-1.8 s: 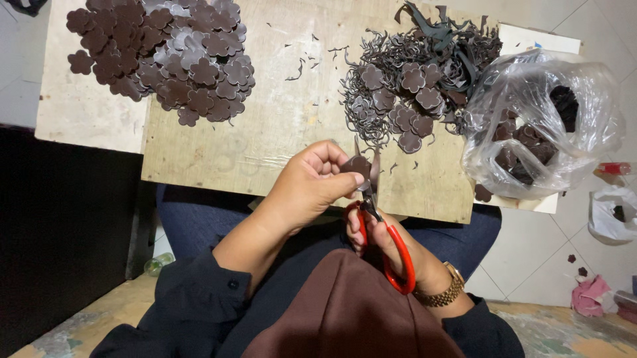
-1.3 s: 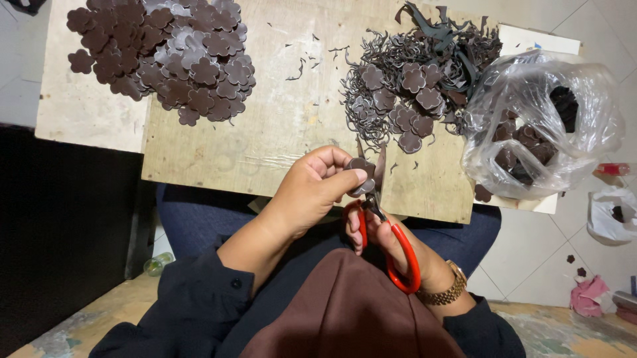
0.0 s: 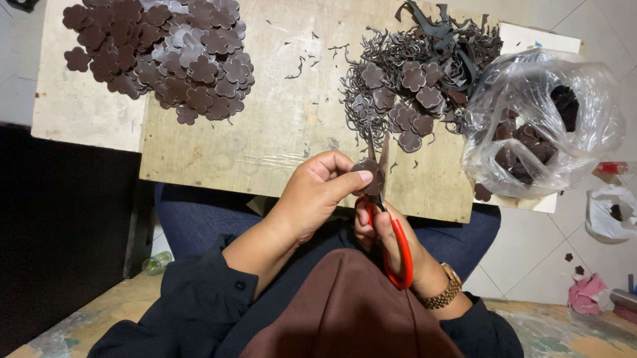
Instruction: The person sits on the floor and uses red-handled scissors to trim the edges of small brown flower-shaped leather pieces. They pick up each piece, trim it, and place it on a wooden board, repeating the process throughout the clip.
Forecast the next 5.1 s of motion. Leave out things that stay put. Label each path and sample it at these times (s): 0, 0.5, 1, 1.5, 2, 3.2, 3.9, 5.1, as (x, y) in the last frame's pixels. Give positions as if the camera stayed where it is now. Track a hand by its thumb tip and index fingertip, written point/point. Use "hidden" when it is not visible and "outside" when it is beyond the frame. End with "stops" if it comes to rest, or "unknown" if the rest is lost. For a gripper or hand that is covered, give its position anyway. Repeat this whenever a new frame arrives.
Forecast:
red-handled scissors: (379, 204) (375, 205) (373, 206) (372, 209) (372, 210) (371, 206) (370, 205) (370, 215)
brown flower-shaped leather piece: (367, 177) (361, 178) (349, 169) stops
left hand: (363, 176)/(360, 177) (358, 177)/(355, 174) (353, 171)/(353, 166) (354, 174)/(355, 173) (354, 175)/(355, 174) (356, 176)/(353, 171) (356, 174)/(353, 170) (355, 182)/(345, 166)
right hand: (385, 212)/(364, 223) (382, 219)/(366, 231) (382, 217)/(364, 233) (381, 224)/(358, 234) (382, 224)/(356, 235) (376, 225)/(355, 229) (371, 222)/(361, 230) (370, 233)/(355, 235)

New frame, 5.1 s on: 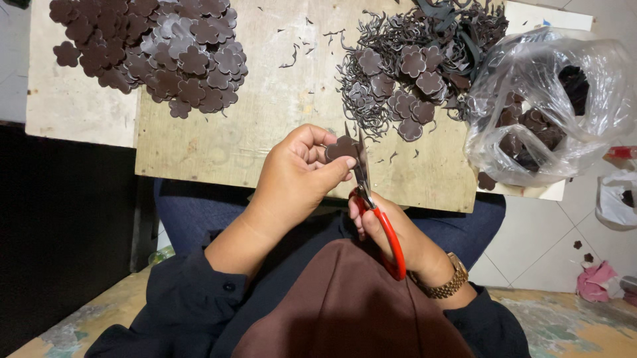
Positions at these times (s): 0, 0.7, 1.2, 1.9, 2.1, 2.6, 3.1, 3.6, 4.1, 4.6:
brown flower-shaped leather piece: (342, 151) (341, 153) (342, 156) (339, 157) (341, 161) (339, 157) (355, 163) (360, 161) (361, 165) (362, 169)
left hand: (349, 161)/(339, 145) (346, 164)/(336, 152) (347, 166)/(339, 157) (343, 158)/(337, 154) (343, 165)/(340, 164) (343, 161)/(340, 159) (356, 169)/(356, 167) (359, 162)/(358, 160) (357, 161)/(360, 164) (359, 169)/(359, 171)
right hand: (365, 213)/(352, 217) (370, 213)/(359, 226) (370, 217)/(355, 224) (364, 211)/(353, 221) (367, 215)/(349, 222) (360, 204)/(350, 216) (377, 207)/(346, 200) (384, 207)/(356, 210) (384, 213)/(350, 204) (380, 206)/(354, 209)

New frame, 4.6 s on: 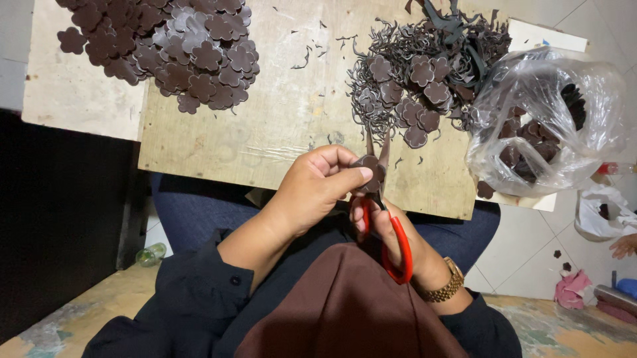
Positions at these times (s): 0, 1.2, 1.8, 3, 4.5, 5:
red-handled scissors: (377, 199) (363, 198) (361, 196) (361, 200) stops
brown flower-shaped leather piece: (365, 173) (346, 168) (343, 166) (336, 163) (323, 151) (327, 154)
left hand: (362, 174)/(362, 175) (347, 162)/(347, 166) (345, 160)/(346, 165) (340, 158)/(340, 163) (332, 155)/(332, 158) (338, 157)/(338, 163)
right hand: (382, 212)/(353, 214) (368, 212)/(351, 222) (366, 208)/(352, 222) (364, 214)/(354, 226) (356, 212)/(351, 225) (363, 216)/(351, 227)

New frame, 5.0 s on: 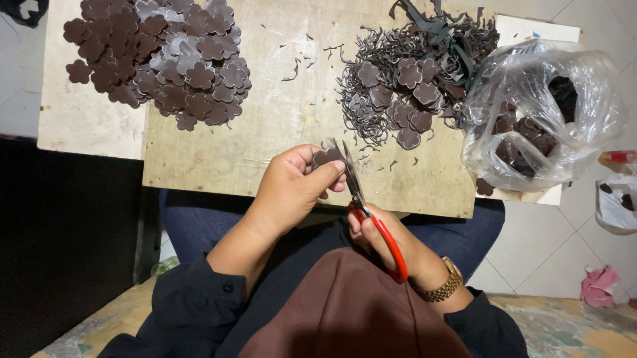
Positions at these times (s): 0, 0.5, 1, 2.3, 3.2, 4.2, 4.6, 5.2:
brown flower-shaped leather piece: (327, 162) (330, 164) (330, 164) (332, 164) (333, 158) (337, 160) (342, 165) (347, 176)
left hand: (339, 165)/(339, 170) (340, 166)/(342, 169) (341, 166)/(341, 171) (339, 170)/(338, 170) (333, 166)/(329, 158) (338, 167)/(335, 158) (343, 171)/(339, 166) (348, 180)/(347, 182)

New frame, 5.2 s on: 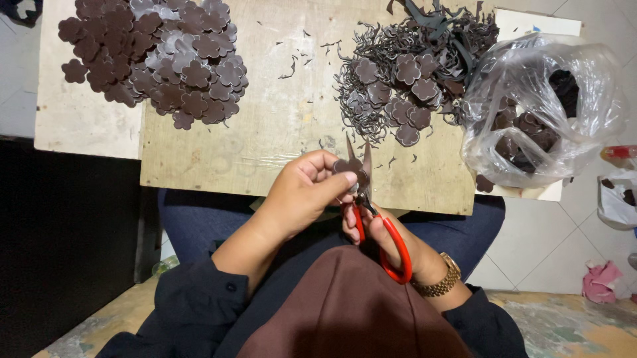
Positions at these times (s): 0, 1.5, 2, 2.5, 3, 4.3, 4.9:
brown flower-shaped leather piece: (347, 172) (348, 172) (335, 168) (334, 166) (333, 161) (336, 170) (337, 171)
left hand: (349, 177)/(348, 178) (347, 175)/(343, 175) (335, 169)/(337, 165) (340, 167)/(341, 169) (336, 170)/(339, 167) (342, 178)/(327, 158) (343, 178)/(328, 158)
right hand: (375, 218)/(346, 225) (367, 215)/(359, 230) (370, 206)/(359, 221) (367, 215)/(353, 225) (367, 217)/(352, 225) (365, 228)/(347, 232) (366, 223)/(353, 232)

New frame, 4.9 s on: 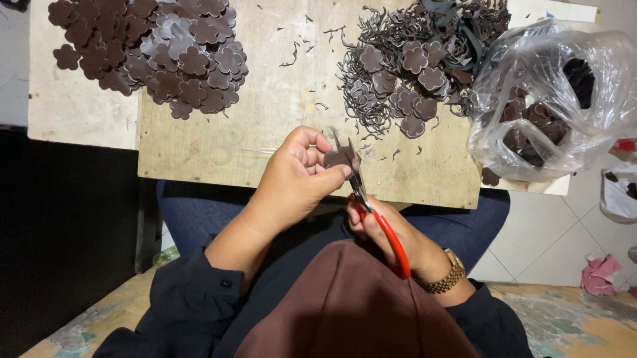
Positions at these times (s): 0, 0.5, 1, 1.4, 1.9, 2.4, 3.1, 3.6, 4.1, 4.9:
brown flower-shaped leather piece: (338, 162) (345, 166) (351, 168) (352, 165) (354, 172) (355, 169) (351, 165) (346, 160) (346, 163) (345, 166)
left hand: (344, 170)/(330, 149) (346, 168)/(343, 166) (352, 171)/(349, 174) (350, 168)/(349, 172) (355, 171)/(354, 174) (356, 170)/(354, 174) (351, 168)/(351, 168) (347, 156)/(347, 159) (345, 157)/(346, 163) (347, 159)/(347, 165)
right hand: (367, 215)/(354, 224) (372, 220)/(346, 218) (381, 222)/(341, 207) (379, 218)/(339, 197) (372, 210)/(343, 212) (370, 211)/(347, 212) (368, 204)/(354, 217) (366, 206)/(347, 210) (366, 204)/(353, 217) (368, 215)/(351, 219)

